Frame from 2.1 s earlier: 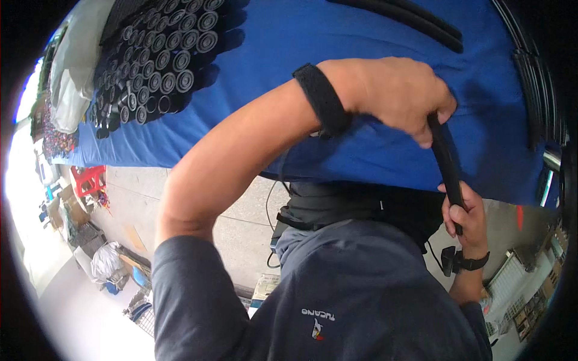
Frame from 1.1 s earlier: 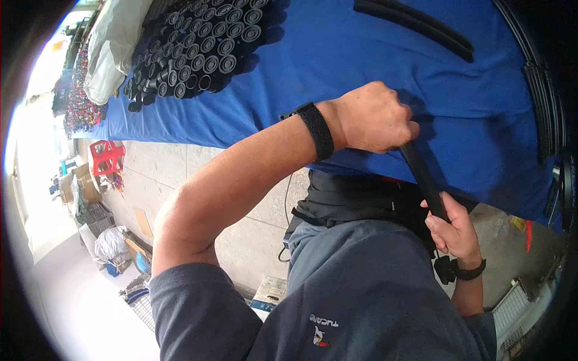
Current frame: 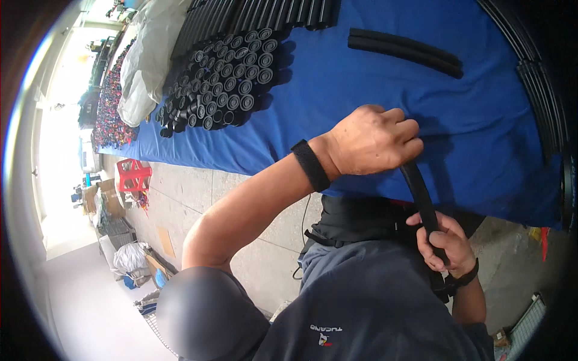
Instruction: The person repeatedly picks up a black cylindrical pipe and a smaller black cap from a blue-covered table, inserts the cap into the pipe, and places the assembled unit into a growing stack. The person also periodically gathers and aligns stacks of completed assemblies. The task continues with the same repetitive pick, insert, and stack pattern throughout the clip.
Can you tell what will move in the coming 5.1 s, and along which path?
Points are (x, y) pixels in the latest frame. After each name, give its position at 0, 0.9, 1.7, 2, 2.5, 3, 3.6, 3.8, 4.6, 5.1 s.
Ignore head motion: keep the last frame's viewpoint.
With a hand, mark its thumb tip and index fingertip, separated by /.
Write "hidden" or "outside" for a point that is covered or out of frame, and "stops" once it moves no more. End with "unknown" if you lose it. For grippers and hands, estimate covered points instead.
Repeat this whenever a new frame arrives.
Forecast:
left hand: (403, 149)/(399, 145) (392, 158)/(383, 154) (395, 159)/(390, 154) (390, 154)/(387, 151) (397, 144)/(410, 136) (384, 89)/(372, 99) (383, 105)/(373, 105) (383, 106)/(373, 105) (387, 96)/(376, 99) (264, 233)/(273, 243)
right hand: (433, 233)/(413, 224) (426, 237)/(417, 225) (431, 240)/(424, 209) (431, 239)/(418, 210) (425, 234)/(420, 214) unknown

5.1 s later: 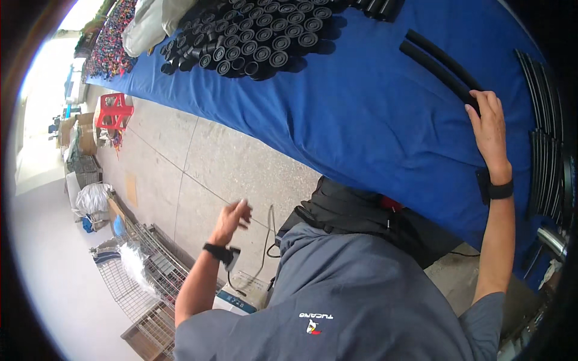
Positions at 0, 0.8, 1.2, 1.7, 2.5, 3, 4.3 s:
black cylindrical pipe: (444, 74) (448, 76) (448, 76) (448, 76) (448, 76) (448, 76) (470, 159)
left hand: (245, 199)/(251, 211) (299, 243)/(314, 249) (300, 243)/(315, 247) (273, 249)/(288, 250) (278, 245)/(287, 247) (224, 167)/(232, 175) (427, 26)/(447, 30)
right hand: (472, 104)/(473, 90) (337, 231)/(342, 224) (328, 239)/(334, 224) (351, 237)/(354, 231) (362, 234)/(357, 222) (459, 141)/(461, 123) (467, 194)/(466, 195)

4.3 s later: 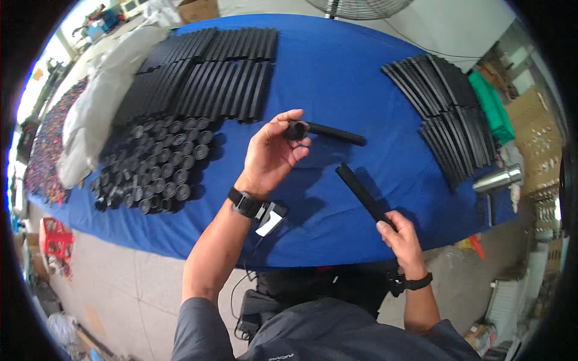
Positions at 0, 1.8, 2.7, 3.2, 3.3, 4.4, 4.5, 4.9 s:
black cylindrical pipe: (366, 199) (376, 200) (369, 212) (361, 209) (352, 206) (329, 196) (330, 197) (340, 208)
round black end cap: (296, 131) hidden (337, 164) (315, 155) (316, 156) (309, 153) (310, 154) (314, 159)
left hand: (282, 121)/(301, 113) (369, 214)/(386, 191) (327, 145)/(349, 154) (315, 132)/(320, 145) (312, 131)/(321, 144) (298, 131)/(316, 151) (297, 130)/(318, 150) (313, 132)/(332, 155)
right hand: (378, 224)/(380, 225) (382, 206)/(393, 193) (374, 232)/(370, 224) (371, 227)/(359, 219) (364, 224)/(349, 216) (337, 225)/(335, 214) (339, 225)/(337, 215) (356, 233)/(349, 218)

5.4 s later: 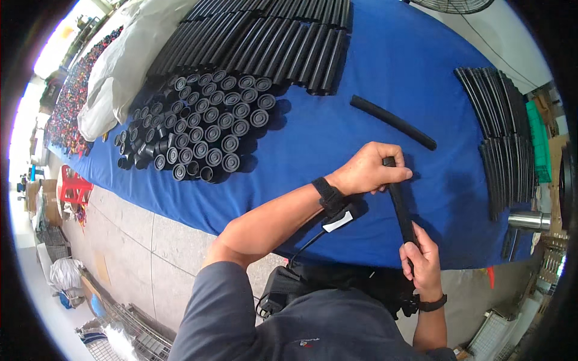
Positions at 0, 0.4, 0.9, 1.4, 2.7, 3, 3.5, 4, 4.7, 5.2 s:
left hand: (410, 174)/(398, 177) (411, 169)/(397, 175) stops
right hand: (406, 244)/(405, 221) (408, 241)/(406, 218) (430, 233)/(409, 224) (425, 243)/(402, 247) (421, 238)/(407, 236) (423, 237)/(408, 238) (421, 237)/(406, 237) (420, 237)/(406, 239) (420, 235)/(404, 243) (422, 235)/(415, 232)

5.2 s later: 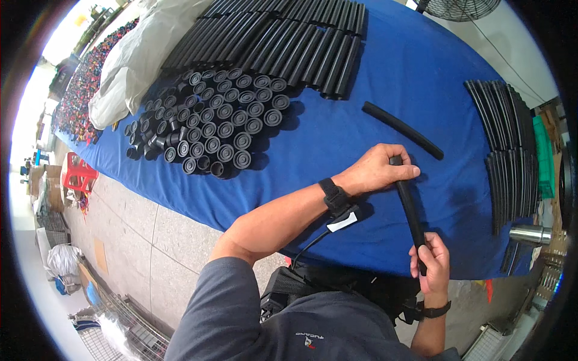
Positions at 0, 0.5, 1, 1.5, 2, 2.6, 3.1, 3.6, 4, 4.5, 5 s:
black cylindrical pipe: (414, 218) (419, 225) (418, 227) (412, 226) (416, 218) (509, 125) (501, 115) (503, 115) hidden hidden hidden
black cylindrical pipe: (406, 130) (406, 130) (406, 130) (406, 130) (406, 130) (406, 130) (406, 130) (406, 130) (406, 130) (414, 148) (450, 164)
round black end cap: (396, 162) (397, 173) (395, 172) (391, 176) (387, 174) hidden hidden hidden hidden hidden hidden
left hand: (417, 172)/(406, 173) (414, 187)/(401, 184) (410, 191)/(406, 186) (405, 194)/(400, 186) (398, 195)/(397, 181) (393, 172)/(397, 163) (387, 169)/(389, 165) (387, 168)/(388, 164) (392, 164)/(391, 165) (400, 162)/(390, 171) (376, 166)/(371, 164)
right hand: (425, 242)/(418, 239) (431, 253)/(420, 249) (440, 252)/(419, 254) (427, 254)/(414, 253) (426, 248)/(431, 238) (505, 144)/(512, 141) (501, 133)/(506, 132) (503, 138)/(508, 134) (473, 136)/(477, 125) (424, 167)/(421, 159) (445, 169)/(436, 168)

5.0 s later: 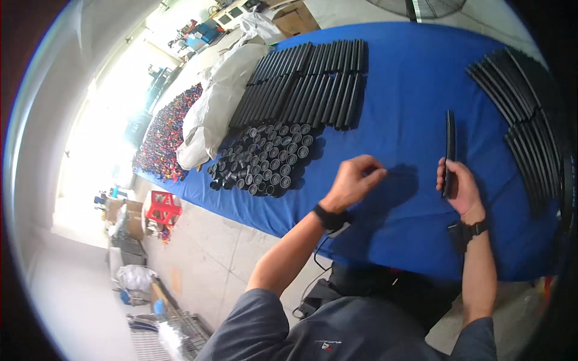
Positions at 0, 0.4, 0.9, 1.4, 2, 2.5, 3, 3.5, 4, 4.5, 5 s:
black cylindrical pipe: (450, 153) (447, 154) (446, 154) (446, 150) (433, 161) (439, 212) (436, 208) (471, 191) (446, 194) (444, 195) (442, 203)
round black end cap: (271, 190) (256, 193) (260, 199) (374, 154) (401, 163) (405, 208) (404, 205) (411, 191) (413, 203) (407, 199) (404, 204)
left hand: (379, 173)/(377, 173) (264, 197)/(260, 193) (269, 200)/(264, 198) (373, 147)/(374, 143) (412, 147)/(420, 145) (419, 216)/(445, 206) (418, 209)/(443, 199) (428, 179)/(436, 180) (431, 199)/(449, 176) (423, 194)/(444, 182) (419, 203)/(446, 192)
right hand: (448, 160)/(441, 163) (443, 162)/(438, 166) (443, 162)/(437, 165) (444, 163)/(438, 165) (436, 187)/(434, 183) (446, 228)/(461, 215) (445, 229)/(456, 212) (469, 198)/(476, 188) (476, 200)/(463, 203) (452, 216)/(467, 202) (454, 226)/(462, 210)

